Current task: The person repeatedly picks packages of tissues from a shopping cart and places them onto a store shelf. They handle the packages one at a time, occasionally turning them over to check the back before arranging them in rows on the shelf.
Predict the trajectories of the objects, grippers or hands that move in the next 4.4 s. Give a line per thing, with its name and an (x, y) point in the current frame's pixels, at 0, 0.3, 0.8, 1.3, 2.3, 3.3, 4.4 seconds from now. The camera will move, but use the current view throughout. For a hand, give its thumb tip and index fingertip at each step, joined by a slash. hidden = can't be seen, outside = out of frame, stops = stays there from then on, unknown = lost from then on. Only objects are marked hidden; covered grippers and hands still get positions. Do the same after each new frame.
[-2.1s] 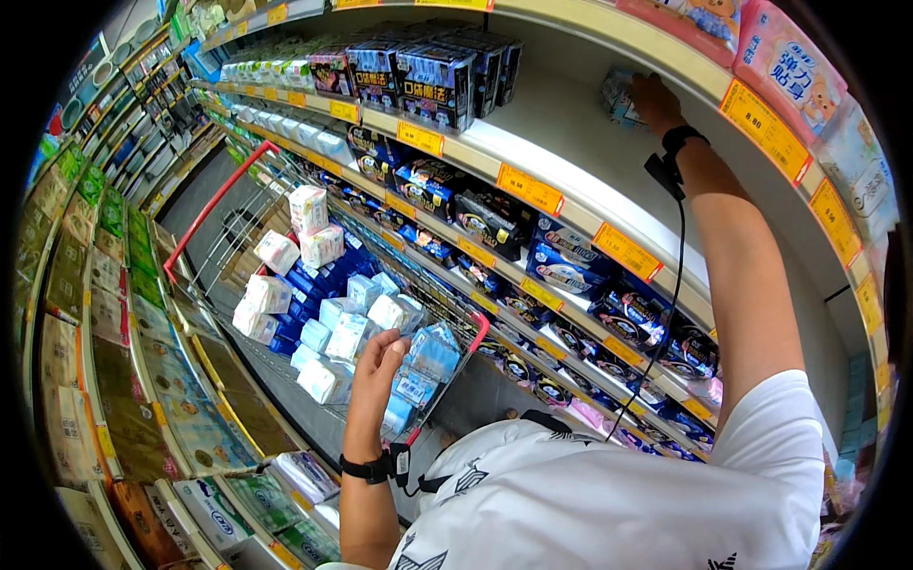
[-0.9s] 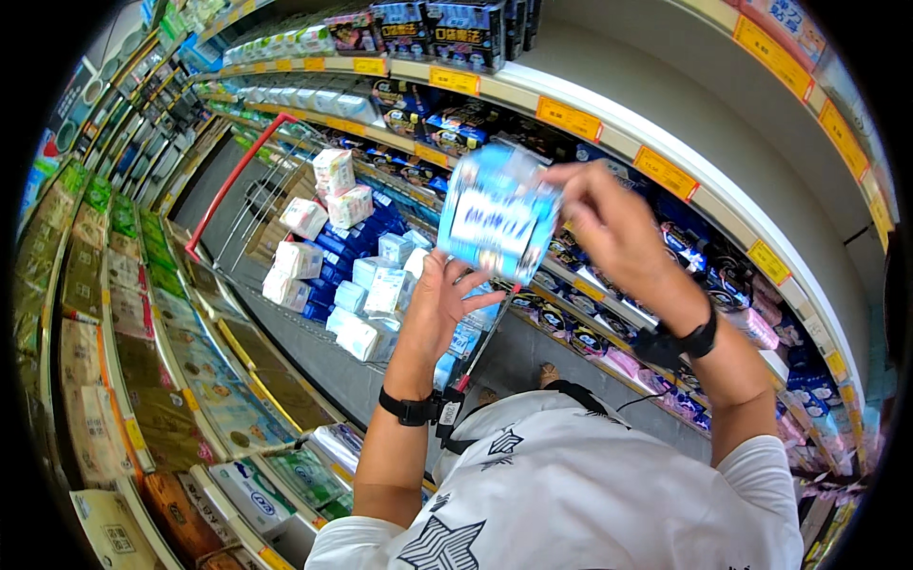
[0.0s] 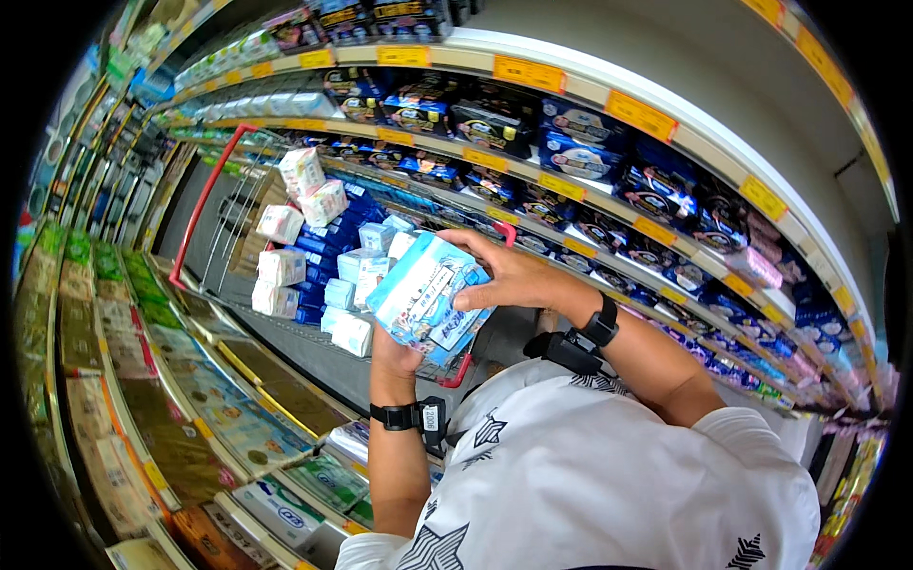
light blue tissue pack: (431, 298) (467, 261) (464, 267) (462, 265) (468, 260) (468, 257) (407, 294)
left hand: (380, 283)/(424, 265) (389, 261)/(431, 248) (415, 272)/(427, 262) (407, 277)/(425, 268) (451, 293)/(421, 260) (445, 293)/(419, 258) (356, 289)/(392, 266)
right hand: (457, 301)/(443, 235) (487, 253)/(490, 220) (500, 232)/(490, 238) (495, 222)/(475, 248) (498, 219)/(466, 235) (497, 217)/(473, 231) (460, 275)/(433, 266)

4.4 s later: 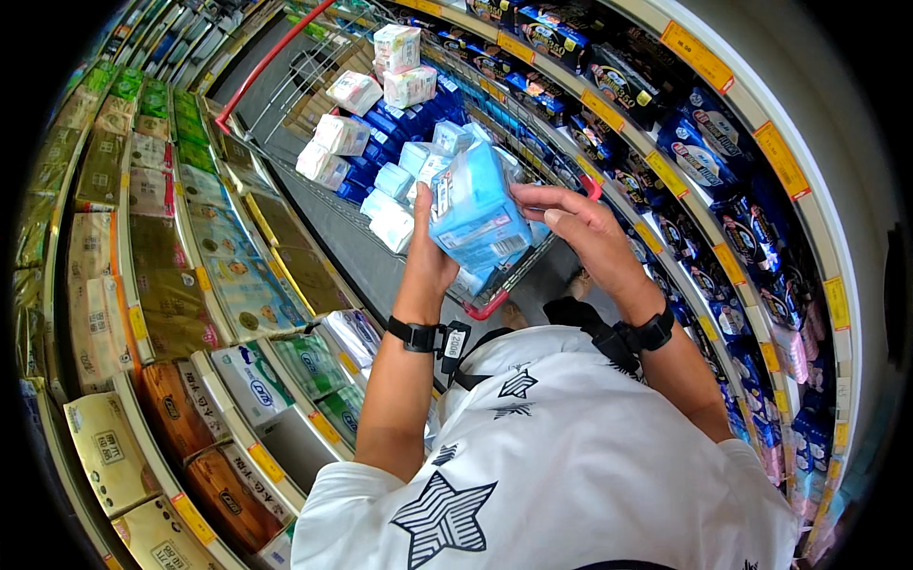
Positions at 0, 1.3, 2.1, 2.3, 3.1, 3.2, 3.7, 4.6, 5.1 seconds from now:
light blue tissue pack: (478, 209) (494, 206) (527, 200) (529, 200) (532, 201) (533, 200) (549, 191) (656, 88) (724, 7)
left hand: (422, 183)/(468, 173) (439, 181)/(491, 183) (485, 200)/(487, 190) (487, 200)/(490, 194) (491, 198)/(490, 196) (491, 199)/(490, 196) (481, 181)/(500, 195) (591, 73)/(593, 62) outside
right hand: (549, 214)/(520, 192) (549, 205)/(534, 176) (576, 184)/(551, 178) (580, 185)/(553, 180) (584, 184)/(551, 179) (585, 184)/(551, 179) (604, 175)/(564, 171) (721, 113)/(693, 90) (769, 43)/(768, 29)

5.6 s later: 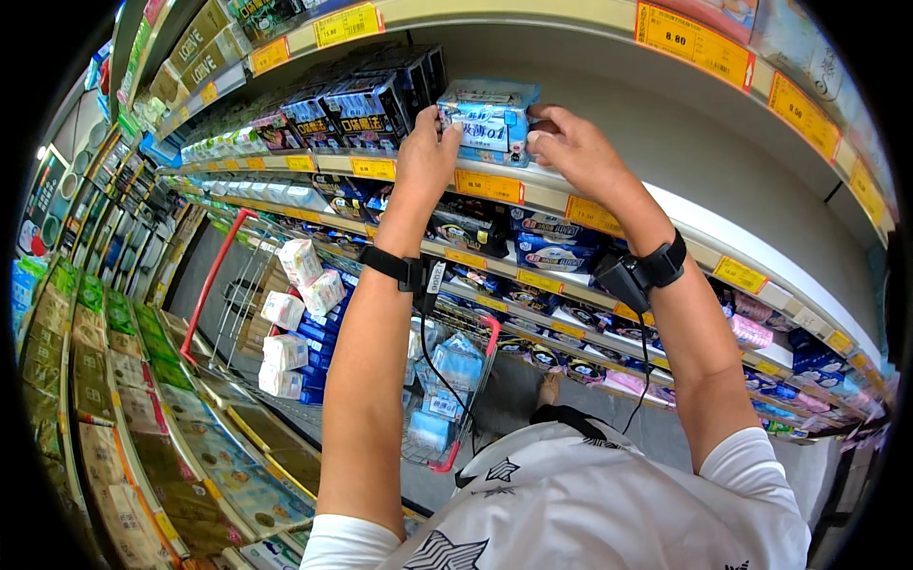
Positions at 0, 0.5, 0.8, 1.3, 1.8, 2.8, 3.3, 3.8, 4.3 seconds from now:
light blue tissue pack: (444, 403) (444, 403) (444, 403) (451, 404) (425, 401) (417, 370) (415, 374) (402, 345) (346, 371)
left hand: (459, 126)/(435, 108) (402, 302)/(396, 294) (423, 378)/(415, 378) (433, 391)/(429, 392) (412, 397)/(405, 395) (384, 365)/(398, 359) (382, 365)/(397, 357) (373, 368)/(379, 352) (356, 358)/(374, 338)
right hand: (532, 135)/(529, 114) (514, 291)/(502, 285) (492, 358)/(484, 356) (498, 356)/(493, 357) (474, 361)/(471, 352) (456, 333)/(449, 353) (456, 328)/(444, 354) (447, 330)/(452, 316) (420, 419)/(389, 383)

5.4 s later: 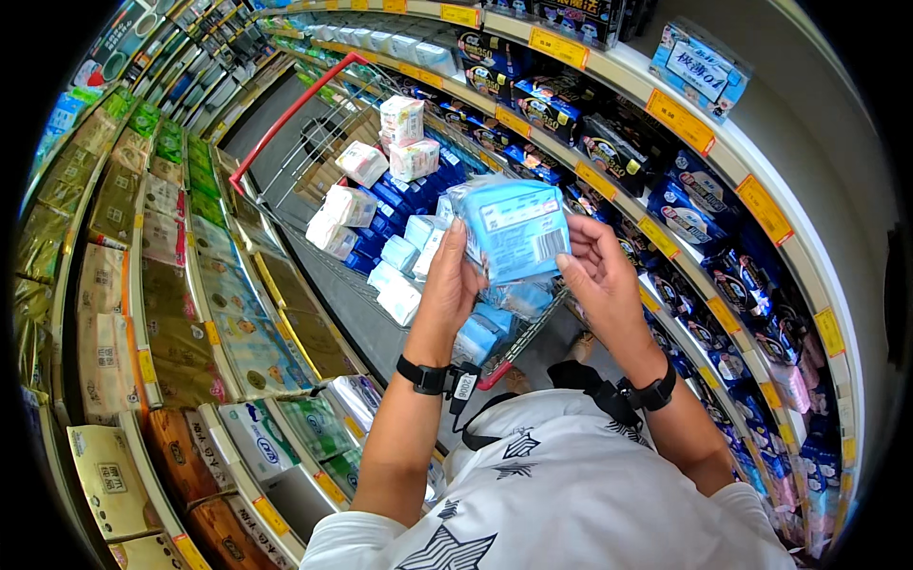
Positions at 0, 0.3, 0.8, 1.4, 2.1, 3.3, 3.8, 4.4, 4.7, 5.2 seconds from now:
light blue tissue pack: (511, 229) (521, 220) (522, 226) (554, 208) (622, 188) (624, 202) (604, 211) (602, 212) (600, 198) (661, 131)
left hand: (456, 222)/(487, 218) (462, 220)/(496, 214) (468, 223)/(507, 219) (477, 205)/(514, 201) (531, 160)/(562, 164) (588, 248)/(582, 226) (561, 254)/(548, 215) (554, 252)/(542, 217) (559, 232)/(553, 207) (607, 146)/(605, 119)
right hand: (559, 263)/(566, 219) (563, 257)/(574, 208) (559, 274)/(575, 220) (597, 257)/(617, 201) (679, 221)/(652, 203) (671, 226)/(636, 198) (628, 269)/(663, 179) (629, 273)/(661, 186) (623, 272)/(668, 184) (680, 209)/(729, 138)

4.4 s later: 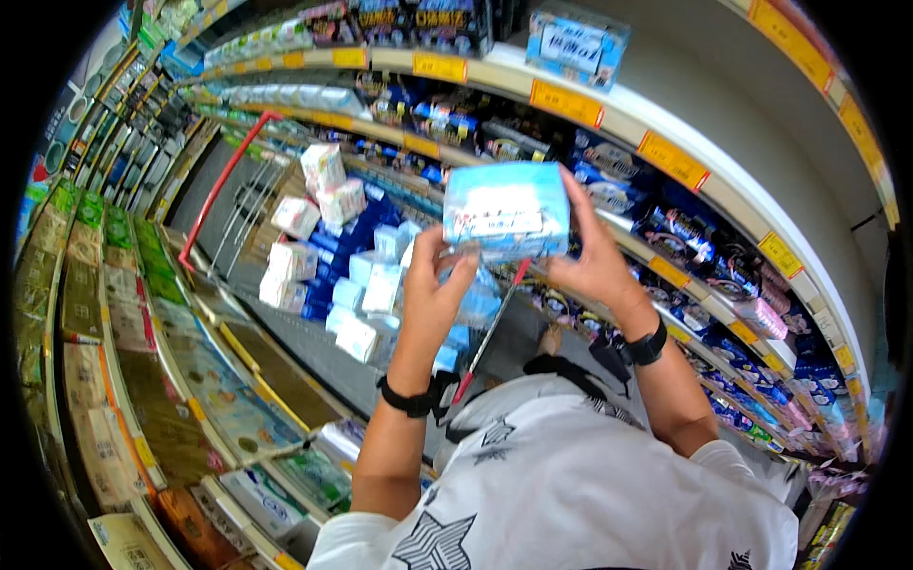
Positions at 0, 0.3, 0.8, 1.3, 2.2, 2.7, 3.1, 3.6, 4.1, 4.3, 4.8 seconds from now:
light blue tissue pack: (506, 211) (498, 200) (533, 121) (549, 42) (563, 45) (585, 42) (587, 46) (569, 40) (568, 44) (570, 41) hidden
left hand: (471, 260)/(454, 231) (467, 241)/(458, 219) (486, 150)/(481, 125) (507, 45)/(504, 38) (540, 49)/(516, 26) (589, 40)/(570, 9) (589, 28)/(572, 26) (580, 34)/(519, 5) (582, 38)/(521, 10) (559, 38)/(503, 8) (436, 235)/(422, 232)
right hand: (547, 260)/(558, 169) (537, 261)/(564, 165) (570, 187)/(611, 102) (586, 72)/(608, 52) (596, 75)/(614, 68) (597, 75)/(616, 54) (603, 82)/(614, 82) (587, 67)/(614, 40) (588, 57)/(612, 42) (596, 59)/(626, 40) (547, 230)/(545, 208)

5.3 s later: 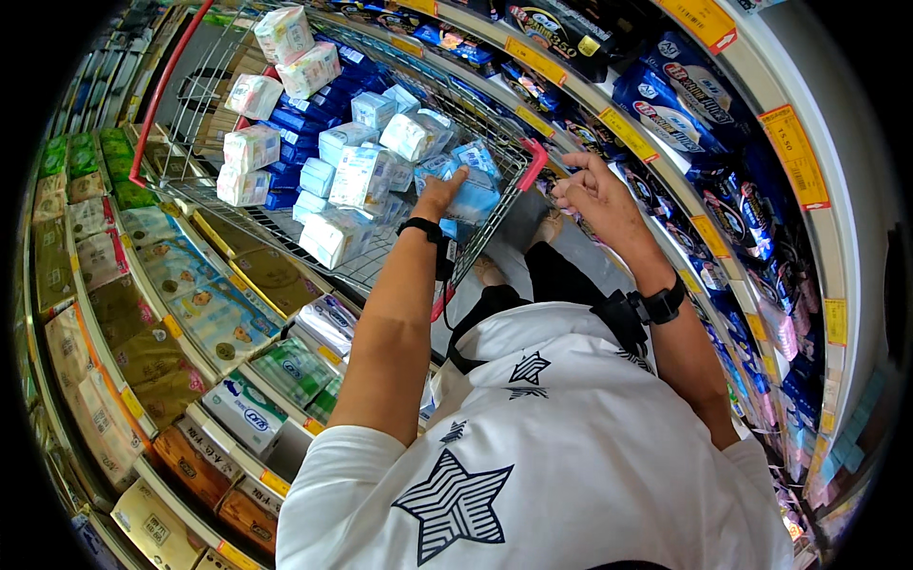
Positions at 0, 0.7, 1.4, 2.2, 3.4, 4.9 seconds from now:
light blue tissue pack: (461, 192) (456, 174) (461, 186) (491, 194) (478, 160) (522, 202)
left hand: (468, 169)/(425, 179) (437, 159)/(426, 160) (434, 194)/(426, 156) (455, 238)/(428, 152) (429, 180)/(424, 119) (521, 250)/(433, 106)
right hand: (562, 185)/(562, 163) (516, 211)/(539, 134) (492, 199)/(502, 146) (556, 183)/(514, 160) (548, 202)/(548, 116) (645, 185)/(561, 127)

